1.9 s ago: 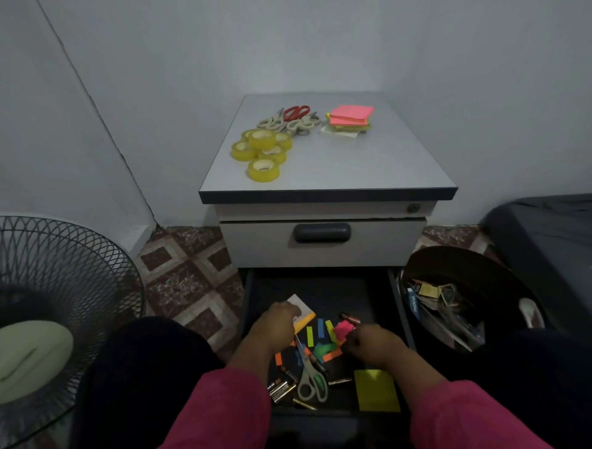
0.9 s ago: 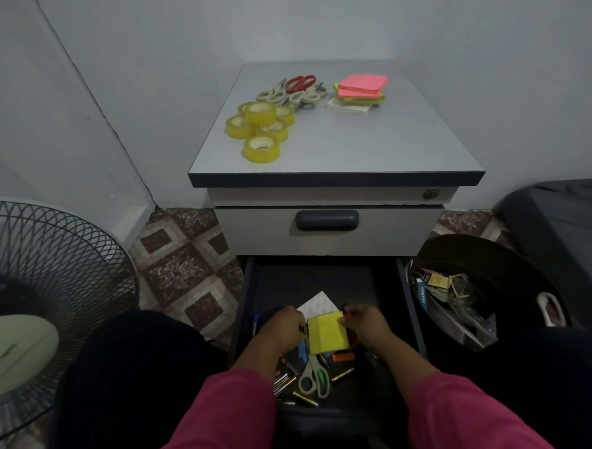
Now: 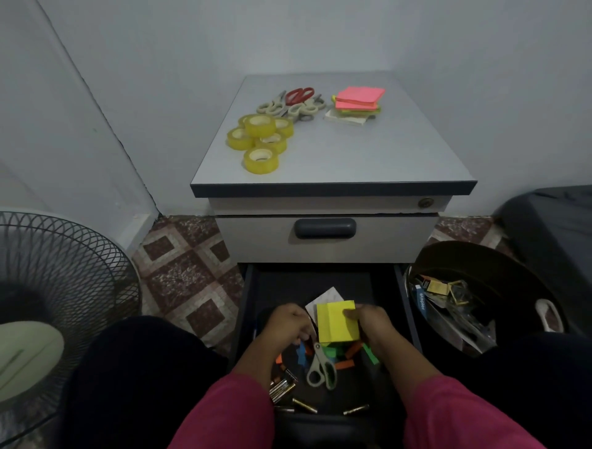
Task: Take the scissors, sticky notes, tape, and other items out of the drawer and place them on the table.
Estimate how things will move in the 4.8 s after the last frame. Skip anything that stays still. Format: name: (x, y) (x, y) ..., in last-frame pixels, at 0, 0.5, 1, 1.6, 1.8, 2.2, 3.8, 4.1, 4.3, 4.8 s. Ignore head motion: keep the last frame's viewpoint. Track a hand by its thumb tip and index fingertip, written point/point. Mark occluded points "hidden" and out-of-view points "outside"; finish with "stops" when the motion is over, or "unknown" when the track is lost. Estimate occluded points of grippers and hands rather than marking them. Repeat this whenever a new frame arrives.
white-handled scissors: (319, 360) (308, 285) (289, 98) (292, 87) (294, 93) (292, 99) stops
yellow sticky note pad: (337, 321) (352, 272) (368, 89) (349, 85) (350, 85) (353, 90) (355, 95) stops
white-backed sticky note pad: (323, 299) (333, 241) (364, 67) (360, 73) (359, 75) (357, 78) hidden hidden hidden hidden
left hand: (306, 323)/(308, 320) (274, 246)/(284, 248) (237, 93)/(241, 89) (271, 83)/(262, 85) (277, 92)/(276, 83) (270, 106)/(277, 110) unknown
right hand: (344, 314)/(344, 310) (361, 261)/(359, 260) (384, 90)/(383, 89) (363, 63)/(372, 77) (365, 67)/(370, 83) (369, 91)/(376, 78) unknown

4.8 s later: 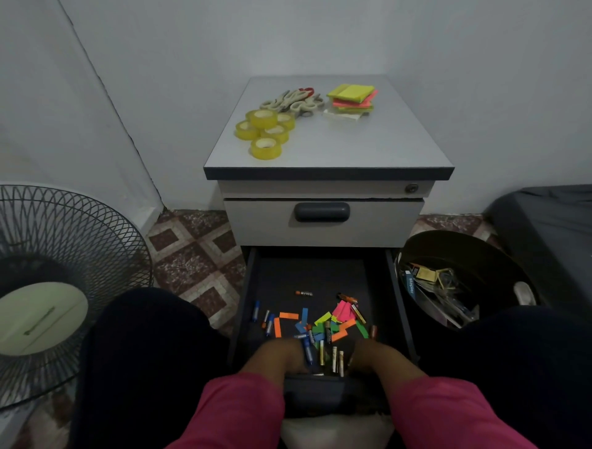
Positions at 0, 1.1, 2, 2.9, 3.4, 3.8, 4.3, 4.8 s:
bunch of blue batteries: hidden hidden hidden hidden hidden hidden (305, 306) (306, 178)
bunch of gold and copper batteries: hidden hidden hidden hidden hidden hidden (328, 324) (337, 189)
left hand: (310, 369)/(297, 356) (282, 323)/(282, 307) (276, 351)/(270, 334) (299, 344)/(294, 335) (290, 354)/(290, 340) (288, 356)/(282, 345) (302, 314)/(297, 312) (306, 182)/(309, 177)
right hand: (349, 361)/(349, 346) (355, 332)/(357, 314) (342, 349)/(340, 338) (339, 354)/(340, 340) (344, 361)/(339, 352) (346, 355)/(347, 349) (332, 322)/(330, 328) (335, 179)/(332, 183)

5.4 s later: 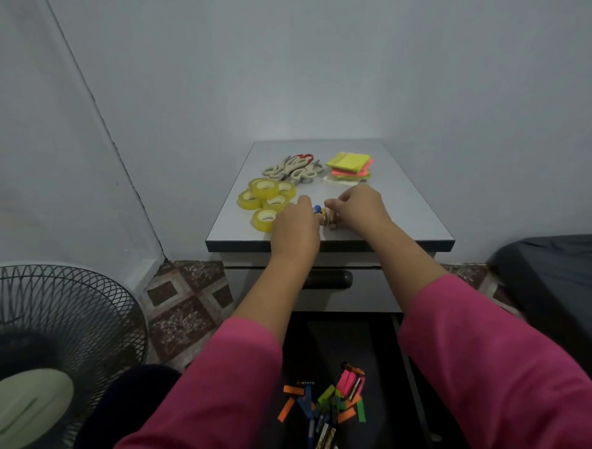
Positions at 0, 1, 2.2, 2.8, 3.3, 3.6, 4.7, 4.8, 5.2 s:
bunch of blue batteries: (316, 210) (305, 205) (303, 188) stops
bunch of gold and copper batteries: (328, 217) hidden (315, 192) stops
left hand: (314, 209)/(305, 210) (283, 196)/(289, 191) (300, 194)/(308, 188) (300, 195)/(306, 185) (302, 204)/(308, 195) (304, 252)/(309, 246) (311, 427)/(302, 419) (308, 422)/(303, 418) (276, 394)/(268, 383)
right hand: (327, 198)/(337, 210) (301, 212)/(299, 218) (309, 196)/(310, 189) (310, 194)/(309, 196) (326, 192)/(320, 187) (337, 247)/(328, 239) (360, 386)/(352, 365) (363, 385)/(355, 368) (363, 395)/(363, 390)

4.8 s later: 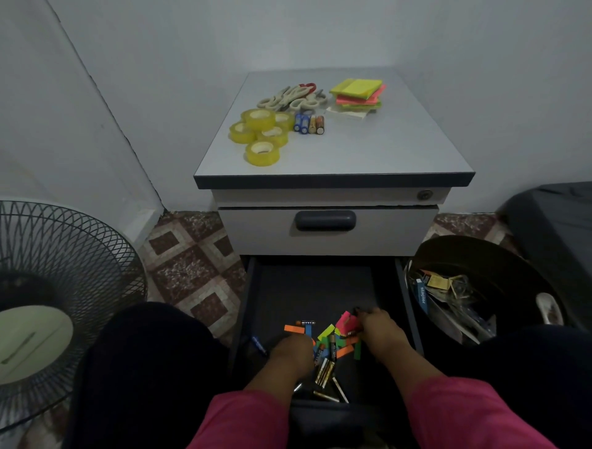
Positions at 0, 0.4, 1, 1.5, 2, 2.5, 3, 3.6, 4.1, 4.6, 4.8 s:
bunch of blue batteries: hidden hidden hidden (289, 287) (288, 163) (303, 147) (296, 151) (295, 152) (300, 142) stops
bunch of gold and copper batteries: hidden (356, 330) (361, 339) (347, 295) (333, 165) (331, 138) (313, 151) (309, 149) (312, 141) stops
left hand: (308, 356)/(304, 353) (277, 332)/(269, 322) (276, 335)/(278, 326) (279, 296)/(279, 282) (277, 169)/(278, 156) (294, 137)/(292, 134) (284, 147)/(289, 145) (284, 147)/(283, 140) (295, 138)/(286, 134) (292, 147)/(282, 161) (294, 144)/(285, 159)
right hand: (362, 324)/(355, 310) (362, 334)/(362, 329) (369, 336)/(359, 336) (348, 303)/(345, 288) (336, 179)/(330, 159) (332, 136)/(333, 144) (334, 148)/(329, 130) (304, 157)/(299, 151) (303, 148)/(302, 139) (308, 143)/(316, 139) (310, 141)/(314, 139)

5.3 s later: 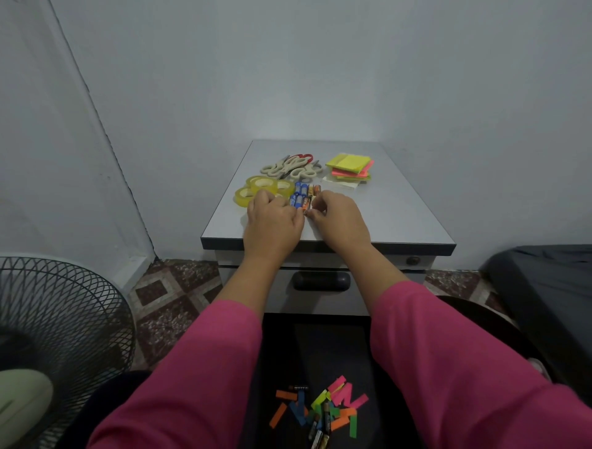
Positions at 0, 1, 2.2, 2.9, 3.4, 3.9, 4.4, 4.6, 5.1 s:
bunch of gold batteries: hidden hidden hidden hidden hidden (320, 435) (312, 412) (306, 359) (299, 233)
bunch of gold batteries: hidden hidden hidden hidden hidden (334, 444) (332, 407) (331, 366) (338, 231)
left hand: (295, 211)/(287, 222) (297, 200)/(290, 212) outside/(286, 445) (304, 434)/(303, 410) (312, 435)/(308, 425) (309, 440)/(307, 423) (304, 421)/(298, 427) (301, 373)/(302, 381) (299, 238)/(305, 248)
right hand: (309, 208)/(312, 205) (312, 204)/(315, 207) outside/(330, 448) outside/(333, 440) (331, 445)/(327, 416) (338, 441)/(333, 428) (329, 422)/(332, 421) (329, 379)/(330, 375) (337, 235)/(333, 234)

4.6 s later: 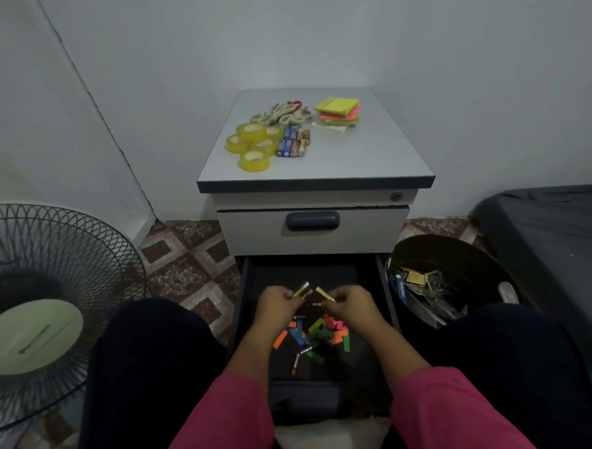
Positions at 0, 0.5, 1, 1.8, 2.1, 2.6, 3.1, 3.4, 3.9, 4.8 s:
bunch of gold batteries: (302, 291) (288, 172) (314, 155) (311, 154) (312, 151) stops
bunch of gold batteries: (324, 295) (324, 169) (330, 154) (326, 151) (325, 142) (317, 136) stops
left hand: (298, 303)/(299, 307) (289, 177)/(294, 185) (315, 157)/(305, 167) (321, 161)/(321, 160) (313, 157)/(316, 154) (309, 157)/(312, 154) (312, 154)/(312, 157) (310, 158)/(310, 153) stops
right hand: (323, 305)/(323, 303) (323, 172)/(321, 172) (333, 156)/(340, 164) (334, 164)/(323, 163) (330, 154)/(323, 149) (327, 137)/(322, 124) (327, 144)/(320, 134) (328, 143)/(318, 134) (325, 144)/(317, 136) (323, 142)/(317, 136)

